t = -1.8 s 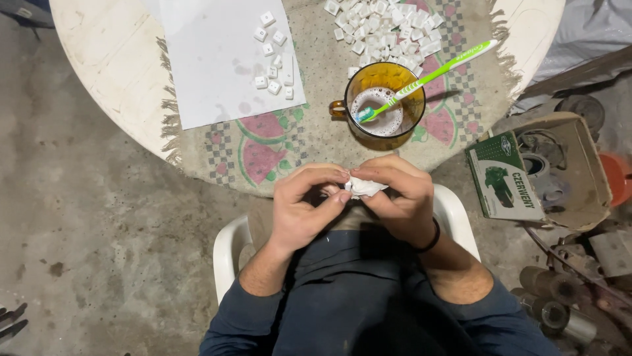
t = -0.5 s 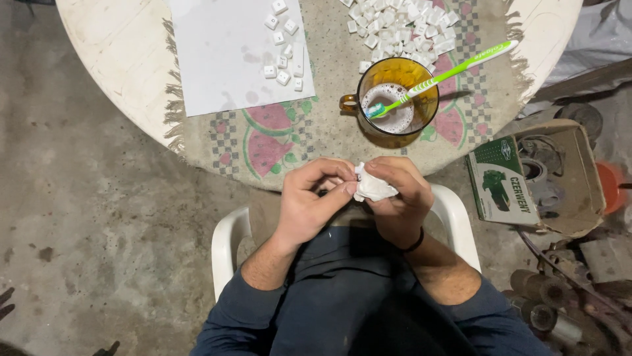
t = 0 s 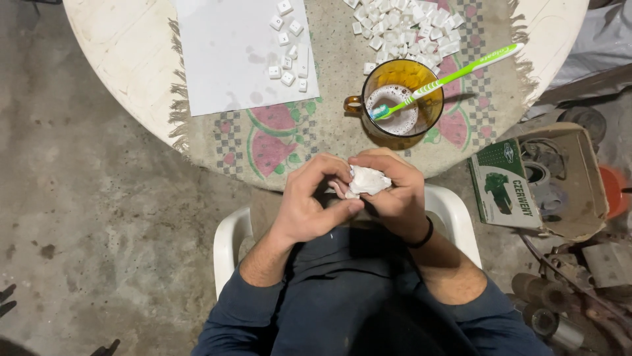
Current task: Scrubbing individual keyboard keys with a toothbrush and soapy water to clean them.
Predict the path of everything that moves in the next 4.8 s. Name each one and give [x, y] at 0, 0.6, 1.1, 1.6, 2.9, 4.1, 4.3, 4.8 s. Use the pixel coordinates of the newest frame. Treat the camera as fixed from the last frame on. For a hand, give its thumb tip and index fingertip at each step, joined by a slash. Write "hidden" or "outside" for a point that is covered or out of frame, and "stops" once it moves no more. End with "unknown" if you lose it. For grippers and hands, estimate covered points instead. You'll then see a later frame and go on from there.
crumpled white tissue: [368, 182] [364, 180] [358, 171] [360, 178] [326, 153] [328, 147] [330, 160] [323, 166]
left hand: [357, 196]/[346, 177] [340, 179]/[339, 168] [330, 169]/[331, 159] [338, 183]/[339, 174] [320, 164]/[314, 157] [301, 162]/[310, 143] [311, 163]/[314, 150] [316, 177]/[316, 158]
right hand: [359, 188]/[356, 162] [346, 183]/[356, 164] [361, 183]/[349, 157] [354, 178]/[355, 166] [336, 168]/[337, 151] [334, 157]/[341, 144] [325, 163]/[332, 142] [322, 178]/[329, 174]

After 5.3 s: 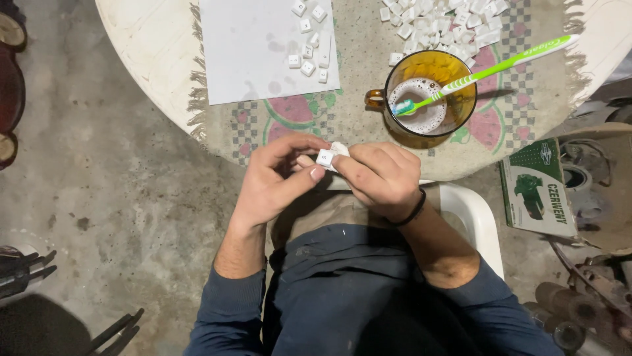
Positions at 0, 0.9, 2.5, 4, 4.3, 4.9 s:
crumpled white tissue: [340, 150] [329, 149] [327, 154] hidden hidden [271, 108]
small white keycap: [325, 158] [292, 82] [298, 70] [315, 67] stops
left hand: [319, 171]/[323, 148] [297, 81]/[293, 73] [297, 80]/[283, 70] [304, 108]/[304, 98] [254, 95]/[263, 77] outside
right hand: [340, 165]/[337, 158] [339, 159]/[339, 144] [334, 162]/[335, 149] [517, 120]/[526, 110] [542, 80]/[548, 74] [509, 63]/[517, 50]

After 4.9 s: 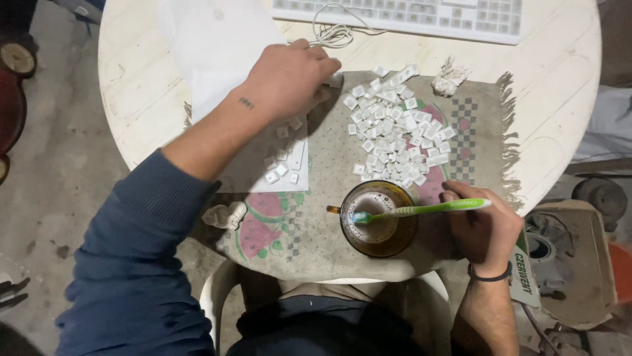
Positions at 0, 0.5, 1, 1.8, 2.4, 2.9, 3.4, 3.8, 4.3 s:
wide white keycap: [334, 79] [354, 156] [390, 293] [410, 291] [369, 289] [321, 247] [335, 238] [369, 211] [375, 217]
green and white toothbrush: [423, 209] [423, 209] [423, 209] [423, 209] [423, 209] [421, 212] [440, 216] [452, 232] [424, 238]
left hand: [321, 94]/[329, 71] [320, 99]/[332, 81] [400, 303]/[428, 289] [416, 340]/[440, 318] [368, 337]/[377, 306] [323, 288]/[324, 259] [340, 283]/[341, 254] [376, 254]/[384, 226] [381, 248]/[387, 224]
right hand: [447, 192]/[454, 183] [451, 195]/[455, 187] [460, 193]/[460, 184] [446, 325]/[443, 298] [391, 321]/[388, 309] [466, 238]/[444, 221] [458, 248]/[470, 232] [473, 279]/[467, 249] [442, 274]/[439, 250]

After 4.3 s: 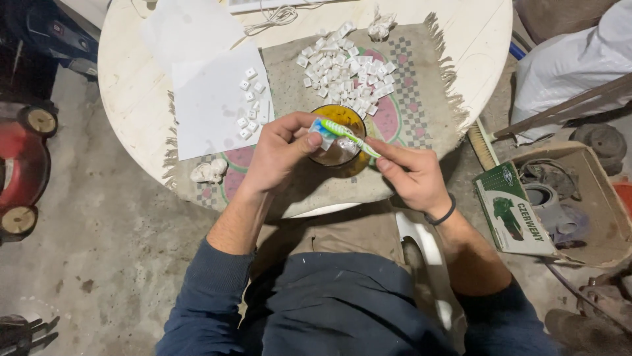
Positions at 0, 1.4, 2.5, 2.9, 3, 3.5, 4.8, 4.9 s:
wide white keycap: [322, 134] [318, 111] [321, 97] [317, 100] [318, 101] [328, 113] [326, 104] [317, 101]
green and white toothbrush: [370, 150] [360, 147] [353, 143] [357, 142] [360, 146] [365, 143] [357, 140] [354, 144]
left hand: [316, 136]/[322, 123] [323, 122]/[319, 109] [318, 110]/[306, 76] [315, 111]/[297, 68] [312, 109]/[294, 67] [322, 126]/[309, 76] [329, 125]/[304, 92] [322, 121]/[293, 87]
right hand: [379, 162]/[371, 140] [364, 160]/[364, 134] [354, 161]/[358, 130] [360, 158]/[361, 130] [361, 160]/[362, 133] [369, 160]/[371, 131] [356, 162]/[362, 130] [355, 163]/[360, 134]

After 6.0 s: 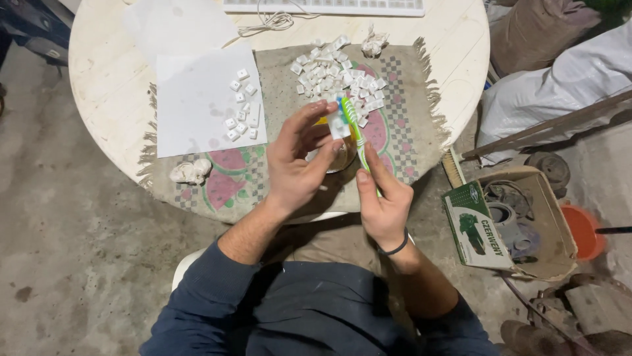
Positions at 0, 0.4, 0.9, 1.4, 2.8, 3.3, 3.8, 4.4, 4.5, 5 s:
wide white keycap: [338, 125] [326, 126] [329, 138] [337, 133] [324, 124] [320, 122] [325, 121] [332, 123] [337, 125] [333, 128]
green and white toothbrush: [362, 156] [388, 150] [368, 103] [374, 108] [361, 157] [361, 160] [359, 154] [358, 153] [361, 155] [385, 159]
left hand: [332, 141]/[313, 100] [318, 143]/[308, 106] [316, 147]/[320, 104] [338, 147]/[335, 118] [327, 136]/[321, 110] [323, 137]/[316, 107] [323, 133]/[325, 116] [332, 133]/[345, 98] [334, 135]/[351, 99] [326, 133]/[340, 129]
right hand: [360, 176]/[368, 149] [386, 171]/[386, 147] [351, 130]/[346, 131] [357, 135]/[350, 133] [363, 171]/[366, 143] [362, 174]/[365, 146] [360, 167]/[365, 140] [356, 167]/[361, 139] [358, 168]/[364, 140] [384, 164]/[388, 140]

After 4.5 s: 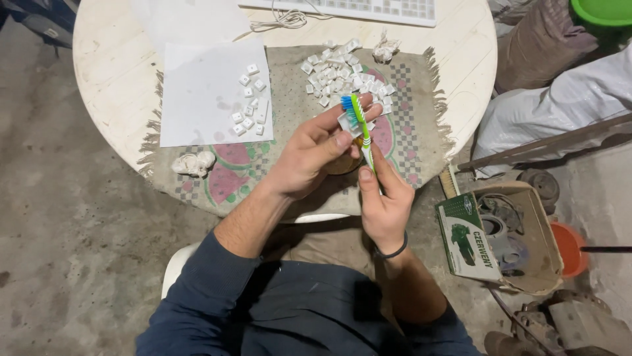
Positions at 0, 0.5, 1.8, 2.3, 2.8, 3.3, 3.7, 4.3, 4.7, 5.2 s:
wide white keycap: [350, 123] [343, 126] [337, 132] [324, 127] [316, 133] [318, 150] [333, 179] [328, 166] [307, 155] [330, 126]
green and white toothbrush: [368, 155] [391, 161] [377, 166] [368, 168] [387, 166] [370, 143] [341, 155] [347, 158] [364, 135] [390, 154]
left hand: [346, 133]/[364, 98] [336, 130]/[350, 128] [327, 128]/[339, 123] [317, 129]/[324, 123] [302, 131]/[309, 126] [309, 157]/[306, 147] [321, 186]/[316, 179] [319, 176]/[323, 146] [301, 168]/[300, 138] [328, 138]/[327, 110]
right hand: [365, 168]/[373, 140] [389, 166]/[397, 143] [374, 172]/[379, 151] [366, 173]/[371, 153] [390, 171]/[393, 150] [367, 149]/[371, 135] [332, 189]/[344, 154] [329, 186]/[341, 150] [374, 143]/[368, 131] [400, 173]/[405, 159]

